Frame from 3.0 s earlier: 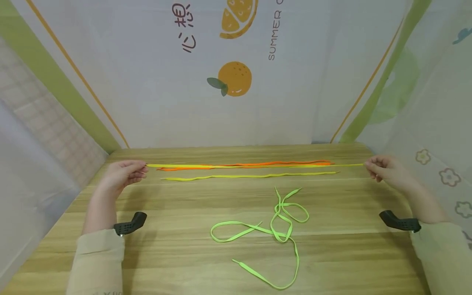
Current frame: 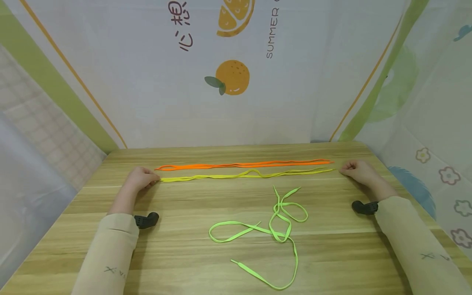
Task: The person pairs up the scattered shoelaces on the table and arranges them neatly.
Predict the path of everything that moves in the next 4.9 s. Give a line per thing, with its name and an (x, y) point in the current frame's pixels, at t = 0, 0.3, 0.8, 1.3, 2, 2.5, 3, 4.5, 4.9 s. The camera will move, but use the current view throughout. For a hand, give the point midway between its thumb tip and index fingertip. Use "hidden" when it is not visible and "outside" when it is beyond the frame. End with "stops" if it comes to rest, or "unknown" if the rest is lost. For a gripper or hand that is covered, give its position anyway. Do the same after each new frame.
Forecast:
right hand: (338, 171) (338, 169) (329, 166) (320, 168) (333, 168) (333, 169) (332, 167) (304, 188) (297, 193)

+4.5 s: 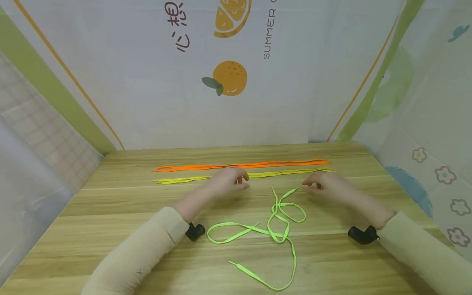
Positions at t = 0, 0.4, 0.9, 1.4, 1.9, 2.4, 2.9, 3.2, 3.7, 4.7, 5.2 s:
neon green shoelace: (280, 242) (280, 242) (280, 242) (280, 242) (280, 242) (280, 241) (280, 241) (280, 241) (279, 242) (270, 229) (262, 218)
left hand: (245, 184) (259, 188) (267, 189) (271, 189) (270, 191) (268, 194) (264, 194) (262, 194) (251, 191) (215, 188) (193, 183)
right hand: (302, 188) (295, 194) (291, 194) (291, 193) (290, 194) (292, 193) (292, 194) (294, 195) (300, 191) (316, 185) (325, 181)

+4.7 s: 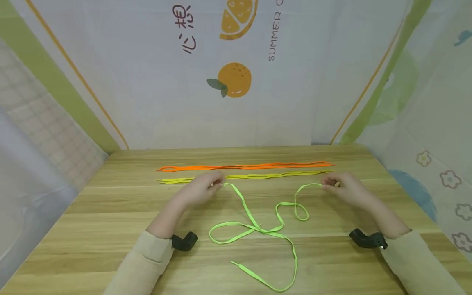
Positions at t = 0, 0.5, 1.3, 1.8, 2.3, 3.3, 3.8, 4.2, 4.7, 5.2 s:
neon green shoelace: (273, 230) (264, 219) (259, 200) (254, 197) (252, 190) stops
left hand: (218, 188) (196, 183) (166, 182) (156, 186) (151, 191) (153, 195) (153, 195) (154, 195) (153, 193) (154, 187)
right hand: (319, 187) (329, 183) (343, 178) (347, 176) (347, 178) (342, 187) (341, 188) (341, 187) (343, 186) (344, 180)

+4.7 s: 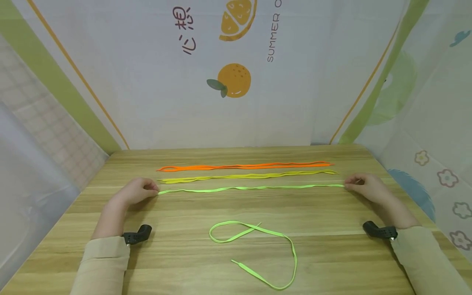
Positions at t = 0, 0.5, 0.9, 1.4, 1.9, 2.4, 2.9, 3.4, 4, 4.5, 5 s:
left hand: (154, 193) (155, 187) (159, 181) (171, 179) (183, 183) (205, 191) (229, 202) (250, 214) (257, 223) (255, 225) (252, 224)
right hand: (342, 185) (343, 179) (343, 175) (337, 173) (324, 179) (297, 205) (281, 241) (269, 271) (253, 275) (243, 270) (243, 267)

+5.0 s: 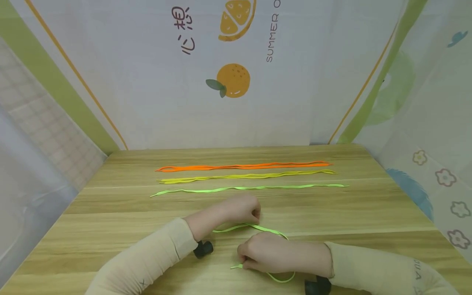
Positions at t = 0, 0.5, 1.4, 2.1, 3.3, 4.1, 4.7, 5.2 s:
neon green shoelace: (267, 229) (267, 230) (263, 226) (249, 223) (250, 229) (259, 204) (255, 188) (251, 192)
left hand: (251, 224) (247, 218) (249, 212) (234, 195) (182, 177) (145, 172) (139, 185) (143, 190)
right hand: (242, 267) (242, 265) (238, 263) (251, 234) (312, 193) (361, 168) (359, 171) (351, 178)

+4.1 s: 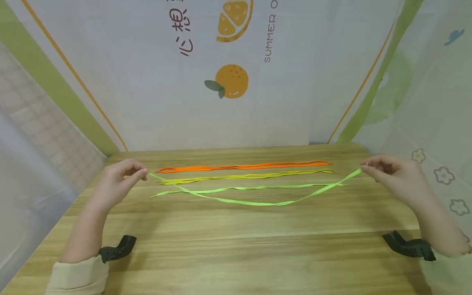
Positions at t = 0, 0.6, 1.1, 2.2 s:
neon green shoelace: (258, 204) (254, 188) (251, 192) (250, 191)
left hand: (144, 173) (139, 186) (143, 191) (152, 194)
right hand: (360, 167) (358, 170) (351, 177) (342, 187)

